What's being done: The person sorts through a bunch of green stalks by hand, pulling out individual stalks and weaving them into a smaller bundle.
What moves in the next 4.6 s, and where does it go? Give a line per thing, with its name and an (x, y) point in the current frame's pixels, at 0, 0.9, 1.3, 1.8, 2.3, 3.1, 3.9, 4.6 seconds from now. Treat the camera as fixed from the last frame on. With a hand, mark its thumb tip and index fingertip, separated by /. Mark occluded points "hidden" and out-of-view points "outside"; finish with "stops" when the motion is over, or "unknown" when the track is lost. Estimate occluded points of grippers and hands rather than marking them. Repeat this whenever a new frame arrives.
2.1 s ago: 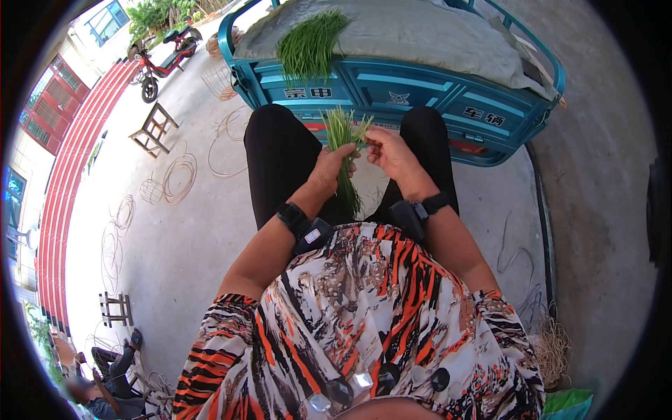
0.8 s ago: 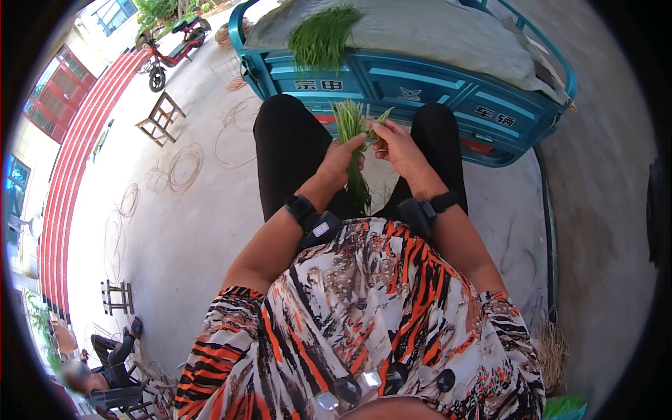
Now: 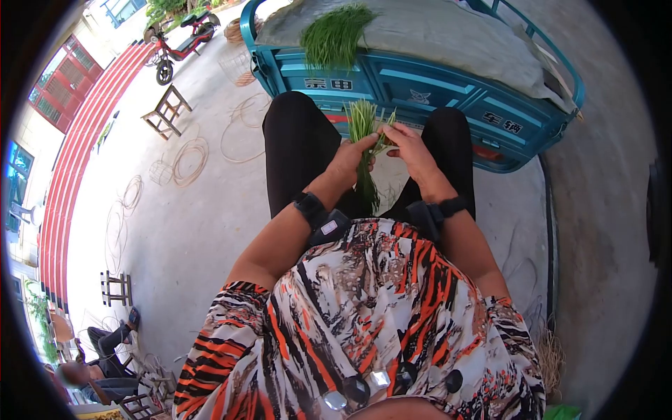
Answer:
small bundle of green stalks: (386, 130) (400, 144) (408, 143) (395, 147) (404, 146) (397, 156) (403, 153) (401, 148)
right hand: (389, 127)/(380, 132) (390, 126)/(387, 133) (411, 119)/(403, 125) (385, 130)/(388, 136) (404, 121)/(399, 127) (392, 124)/(388, 132) (393, 121)/(390, 130) (410, 116)/(402, 121)

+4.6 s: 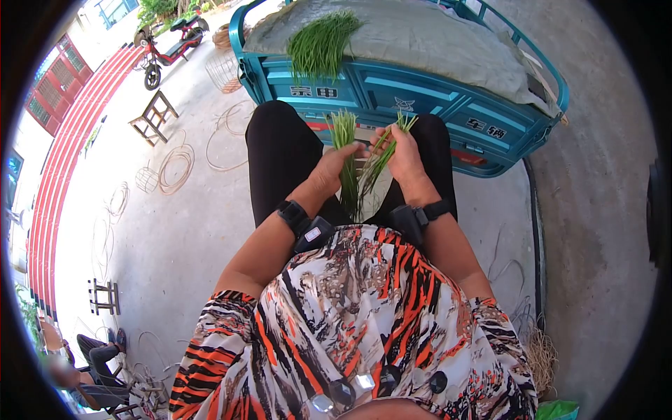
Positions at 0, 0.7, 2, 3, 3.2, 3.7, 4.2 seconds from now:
right hand: (394, 123)/(386, 129) (384, 128)/(378, 135) (395, 123)/(384, 131) (370, 140)/(366, 145) (372, 142)/(369, 148) (374, 138)/(374, 147) (376, 137)/(372, 144)

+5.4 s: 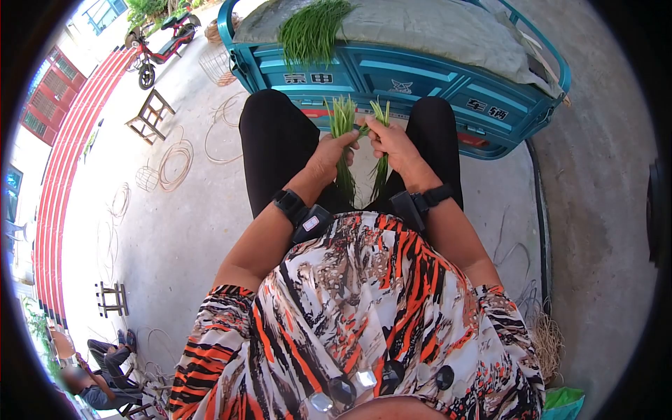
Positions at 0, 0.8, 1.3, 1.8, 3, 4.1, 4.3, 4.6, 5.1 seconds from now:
small bundle of green stalks: (382, 149) (393, 146) (385, 151) (384, 146) (385, 153) (382, 151) (382, 146) (404, 134) (386, 148)
left hand: (356, 133)/(355, 138) (356, 135)/(359, 140) (364, 139)/(367, 145) (356, 134)/(362, 140) (356, 134)/(359, 140) (358, 135)/(362, 141) (359, 135)/(362, 140) (352, 133)/(356, 137) (362, 134)/(370, 139)
right hand: (371, 118)/(363, 128) (395, 108)/(388, 117) (368, 124)/(374, 134) (387, 111)/(381, 117) (371, 124)/(374, 133) (369, 123)/(362, 131) (382, 112)/(374, 121) (414, 103)/(404, 109) (375, 115)/(376, 126)

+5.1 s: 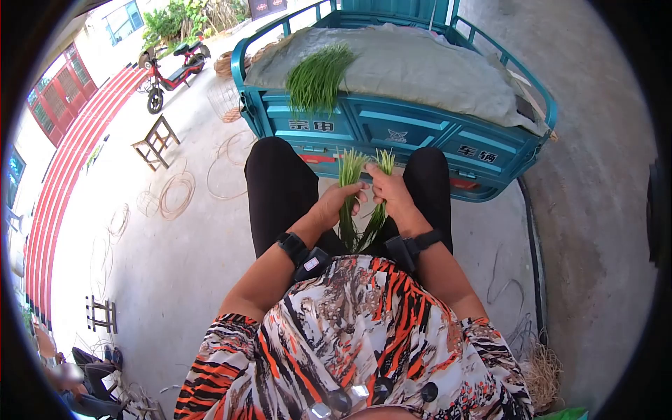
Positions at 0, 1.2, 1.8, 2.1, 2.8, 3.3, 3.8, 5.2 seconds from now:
left hand: (359, 184)/(366, 188) (355, 180)/(361, 184) (348, 176)/(353, 179) (349, 177)/(353, 182) (355, 181)/(360, 185) (359, 188)/(361, 194) (366, 191)/(359, 203) (343, 172)/(349, 179)
right hand: (372, 166)/(372, 176) (371, 167)/(364, 172) (374, 166)/(368, 172) (389, 158)/(380, 164) (385, 158)/(376, 166) (368, 166)/(365, 172) (361, 172)/(362, 181) (385, 159)/(378, 167)

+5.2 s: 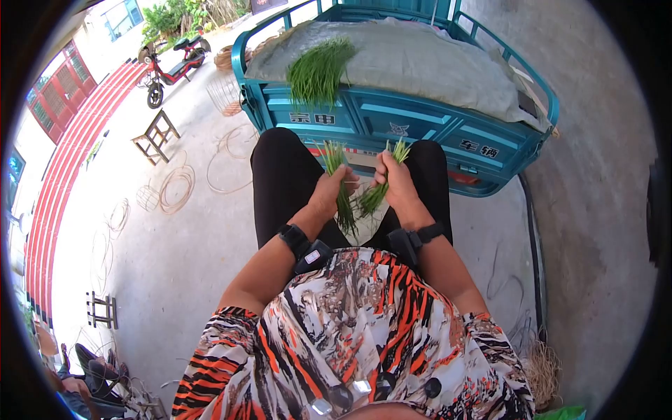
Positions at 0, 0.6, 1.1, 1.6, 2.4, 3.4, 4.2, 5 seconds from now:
small bundle of green stalks: (384, 181) (377, 189) (377, 190) (378, 190) (376, 188) (375, 188) (381, 180) (411, 179)
left hand: (344, 165)/(350, 171) (352, 169)/(356, 175) (356, 173)/(359, 177) (354, 175)/(354, 179) (357, 173)/(356, 175) (353, 171)/(353, 175) (354, 171)/(356, 176) (335, 166)/(335, 169)
right hand: (387, 151)/(380, 160) (365, 166)/(363, 171) (365, 167)/(367, 176) (363, 170)/(367, 180) (363, 169)/(363, 172) (369, 162)/(361, 164) (388, 152)/(381, 158) (409, 153)/(405, 158)

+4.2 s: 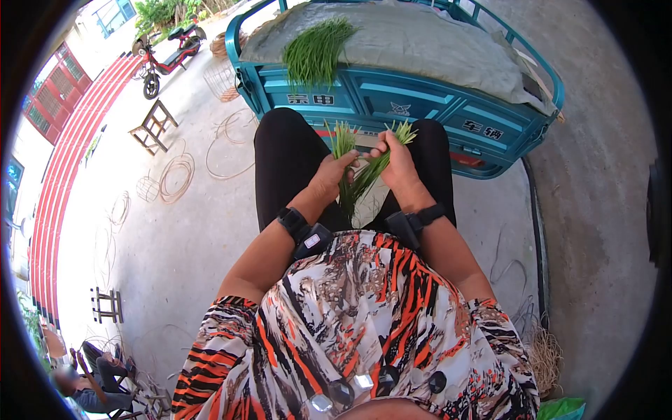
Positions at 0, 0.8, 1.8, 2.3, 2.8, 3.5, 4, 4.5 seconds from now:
large bunch of green stalks: (343, 168) (328, 167) (345, 166) (351, 170) (347, 168) stops
small bundle of green stalks: (382, 161) (413, 159) (407, 168) (382, 169) (386, 168) (395, 160) (385, 166) (387, 168)
left hand: (354, 151)/(357, 157) (334, 146)/(334, 150) (353, 144)/(360, 149) (364, 154)/(368, 159) (356, 149)/(362, 151) (354, 147)/(362, 150) (363, 156)/(368, 159) (355, 150)/(361, 154)
right hand: (390, 131)/(382, 137) (411, 133)/(407, 137) (399, 142)/(393, 149) (373, 140)/(372, 150) (384, 136)/(376, 139) (401, 129)/(389, 136) (375, 139)/(372, 145) (384, 133)/(377, 141)

